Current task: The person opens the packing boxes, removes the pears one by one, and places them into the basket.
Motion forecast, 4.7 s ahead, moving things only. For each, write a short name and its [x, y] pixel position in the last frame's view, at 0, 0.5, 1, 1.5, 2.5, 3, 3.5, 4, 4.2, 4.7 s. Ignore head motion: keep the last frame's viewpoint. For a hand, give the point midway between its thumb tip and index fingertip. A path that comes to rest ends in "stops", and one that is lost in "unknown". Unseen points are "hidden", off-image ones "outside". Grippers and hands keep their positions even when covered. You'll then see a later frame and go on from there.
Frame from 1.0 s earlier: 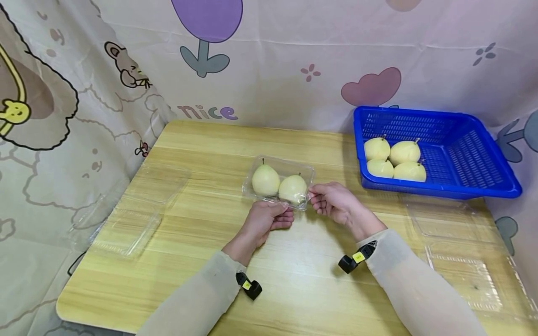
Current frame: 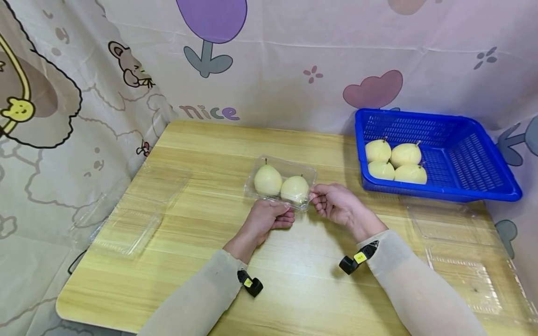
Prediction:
left hand: [287, 210] [287, 211] [289, 212] [287, 208] [289, 208] [290, 208] [284, 209] [260, 187] [252, 178] [256, 180]
right hand: [307, 193] [307, 193] [308, 185] [309, 176] [319, 150] [319, 146] [321, 147] [311, 158] [310, 164] [297, 179]

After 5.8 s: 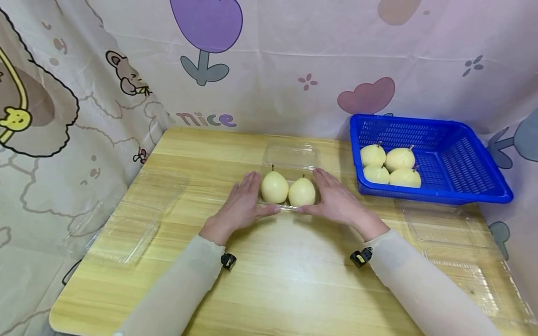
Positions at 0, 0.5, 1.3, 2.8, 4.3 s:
pale yellow pear: [302, 192] [302, 192] [300, 192] [301, 187] [397, 151]
right hand: [302, 189] [306, 175] [296, 190] [296, 186] [395, 152]

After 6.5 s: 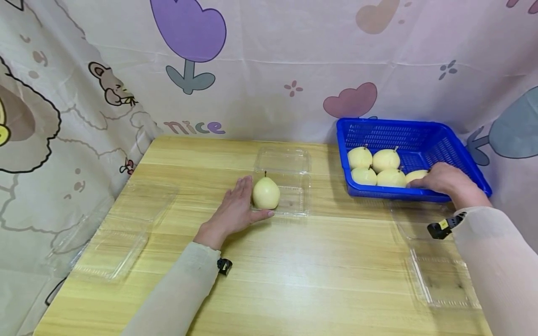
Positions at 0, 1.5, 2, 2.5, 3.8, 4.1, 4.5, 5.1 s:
pale yellow pear: [266, 193] [266, 193] [265, 192] [272, 193] [279, 187] [298, 173] [367, 146] [427, 144]
right hand: [420, 184] [273, 173] [259, 191] [265, 190] [276, 188] [296, 174] [366, 146] [431, 138]

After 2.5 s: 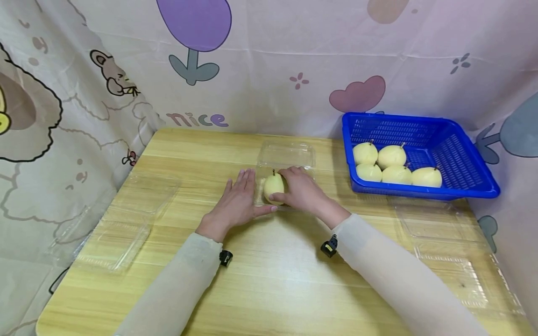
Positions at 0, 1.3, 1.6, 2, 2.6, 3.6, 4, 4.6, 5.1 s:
pale yellow pear: [275, 189] [282, 182] [302, 168] [374, 142] [436, 141] [420, 157] stops
right hand: [268, 185] [279, 183] [300, 169] [373, 142] [440, 135] [420, 160] [420, 162] [411, 125] [319, 169]

